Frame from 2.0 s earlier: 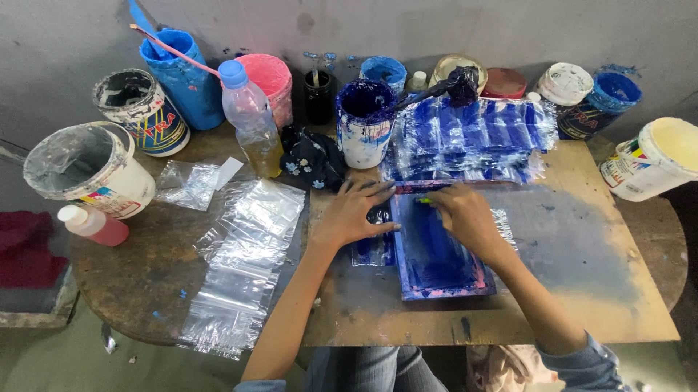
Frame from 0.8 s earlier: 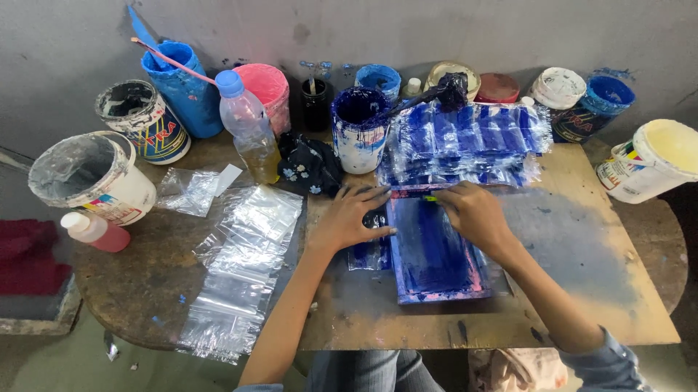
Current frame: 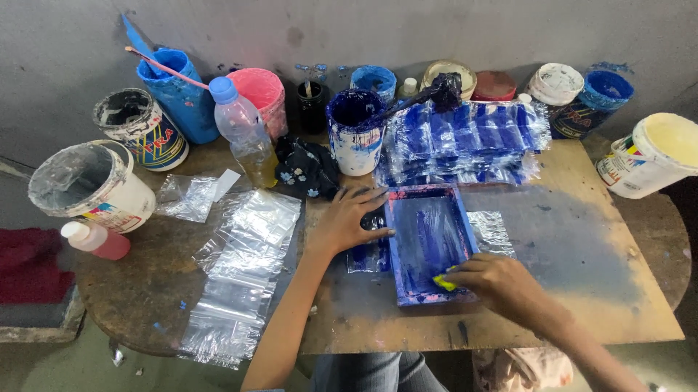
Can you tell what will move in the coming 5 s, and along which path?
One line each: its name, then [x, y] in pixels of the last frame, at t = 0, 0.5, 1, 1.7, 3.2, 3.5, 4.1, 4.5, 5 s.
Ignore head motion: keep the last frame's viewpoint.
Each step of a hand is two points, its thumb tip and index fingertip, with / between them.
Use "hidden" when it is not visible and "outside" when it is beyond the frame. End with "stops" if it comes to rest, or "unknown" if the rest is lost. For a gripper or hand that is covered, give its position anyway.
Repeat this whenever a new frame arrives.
small yellow squeegee: [445, 282] [453, 201] [457, 201] stops
left hand: [392, 232]/[388, 193] [363, 200]/[360, 192] [354, 217]/[347, 214] [351, 220]/[346, 215] [347, 232]/[347, 206] [348, 234]/[347, 204] [352, 236]/[338, 195] stops
right hand: [462, 284]/[443, 280] [464, 203]/[453, 195] [471, 196]/[457, 191] [482, 197]/[466, 186] [460, 220]/[459, 185] [463, 221]/[460, 190] stops

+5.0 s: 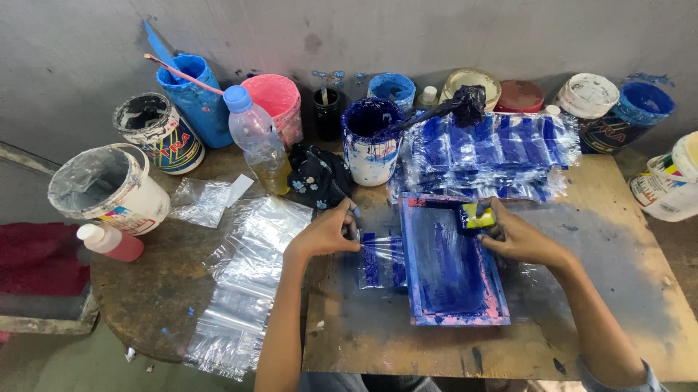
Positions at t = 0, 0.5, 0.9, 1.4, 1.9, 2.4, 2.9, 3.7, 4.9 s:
blue ink-stained screen printing frame: [453, 259] [453, 259] [457, 258] [487, 252] [514, 242] [523, 235] [529, 235] [473, 265] [465, 268]
small yellow squeegee: [477, 217] [478, 216] [479, 216] [509, 206] [544, 194] [560, 187] [566, 187] [498, 216] [487, 223]
clear plastic strip with blue printed stripes: [384, 260] [384, 260] [385, 260] [393, 261] [394, 259] [415, 263] [400, 259] [412, 269] [412, 269]
left hand: [364, 249]/[352, 208] [362, 249]/[352, 209] [364, 250]/[350, 208] [349, 250]/[356, 233] [357, 223]/[362, 208] [424, 266]/[437, 236] [471, 329]/[474, 292] [371, 228]/[374, 218] [379, 231]/[372, 227]
right hand: [482, 237]/[483, 207] [483, 237]/[483, 206] [484, 236]/[486, 205] [514, 230]/[509, 199] [543, 223]/[539, 187] [553, 215]/[557, 186] [560, 216]/[570, 182] [501, 239]/[498, 212] [485, 247]/[501, 205]

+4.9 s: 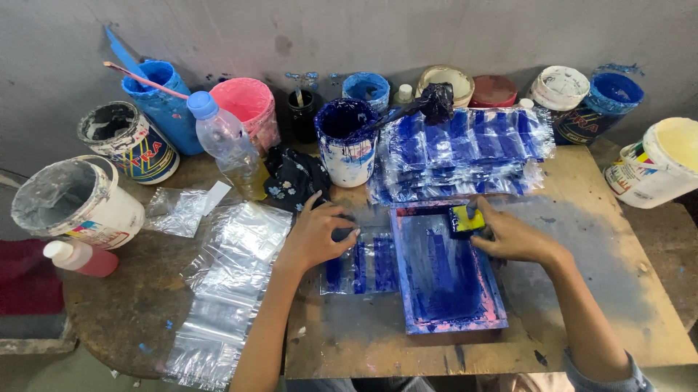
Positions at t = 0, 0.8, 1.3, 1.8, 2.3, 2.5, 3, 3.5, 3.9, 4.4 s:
blue ink-stained screen printing frame: [446, 266] [448, 267] [448, 268] [445, 265] [444, 264] [446, 262] [401, 212] [401, 214] [409, 219] [456, 254]
small yellow squeegee: [467, 219] [467, 220] [447, 219] [481, 188] [507, 189] [507, 189] [494, 187] [489, 192] [485, 188] [567, 164]
left hand: [359, 232]/[353, 229] [387, 254]/[395, 224] [396, 266]/[402, 238] [399, 284]/[409, 263] [396, 276]/[407, 259] [393, 276]/[406, 257] [346, 243]/[349, 212] [346, 241]/[350, 213] [353, 244]/[358, 216] [406, 264]/[416, 244]
right hand: [466, 243]/[480, 201] [484, 216]/[468, 201] [466, 220]/[455, 215] [494, 188]/[486, 181] [511, 191]/[508, 185] [510, 190]/[512, 183] [505, 190]/[502, 183] [500, 192]/[496, 184] [498, 188]/[493, 182] [582, 168]/[574, 164]

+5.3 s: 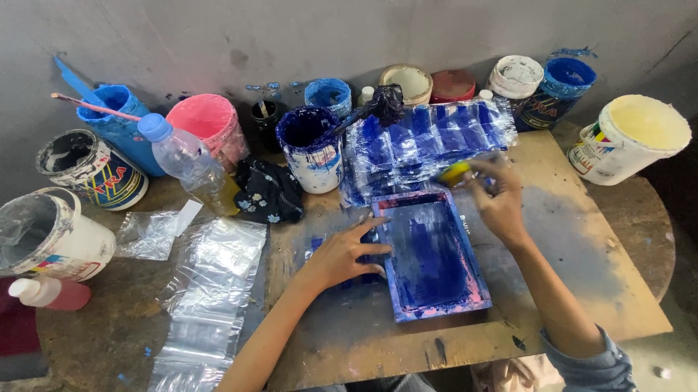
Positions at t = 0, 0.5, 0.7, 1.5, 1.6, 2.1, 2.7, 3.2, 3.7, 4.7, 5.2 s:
small yellow squeegee: [455, 173] [412, 217] [413, 221] [419, 262] [422, 269] [431, 272] [416, 234] [440, 295] [445, 213] stops
clear plastic strip with blue printed stripes: [365, 278] [365, 278] [365, 278] [365, 278] [365, 278] [365, 278] [365, 278] [365, 278] [365, 278] [330, 306] [320, 305]
left hand: [383, 270]/[394, 252] [380, 272]/[392, 253] [382, 277]/[392, 252] [387, 277]/[388, 254] [384, 280]/[386, 254] [383, 282]/[386, 254] [388, 279]/[387, 254] [384, 278]/[396, 247] [310, 226]/[309, 220] [306, 242]/[303, 237] [311, 252]/[305, 227]
right hand: [462, 170]/[460, 158] [425, 218]/[419, 212] [422, 226]/[421, 217] [443, 263]/[430, 265] [445, 281]/[427, 264] [456, 274]/[433, 267] [432, 240]/[424, 240] [457, 291]/[436, 285] [457, 211]/[444, 207] [469, 213]/[442, 204] [449, 233]/[438, 202]

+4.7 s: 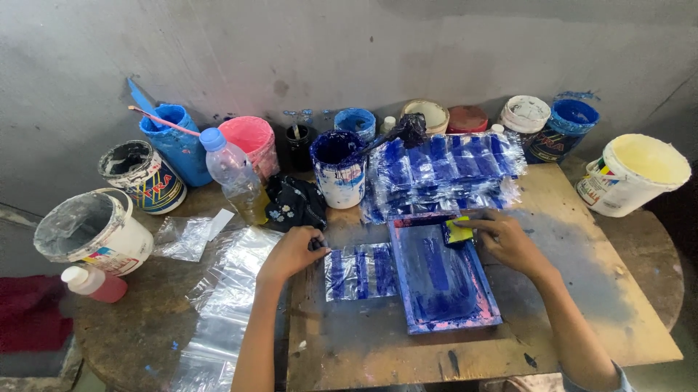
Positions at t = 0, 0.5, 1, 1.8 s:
left hand: [327, 251]/[324, 246] [332, 259]/[326, 237] stops
right hand: [480, 231]/[455, 222] [461, 248]/[451, 220] [469, 257]/[459, 223] [471, 256]/[467, 217]

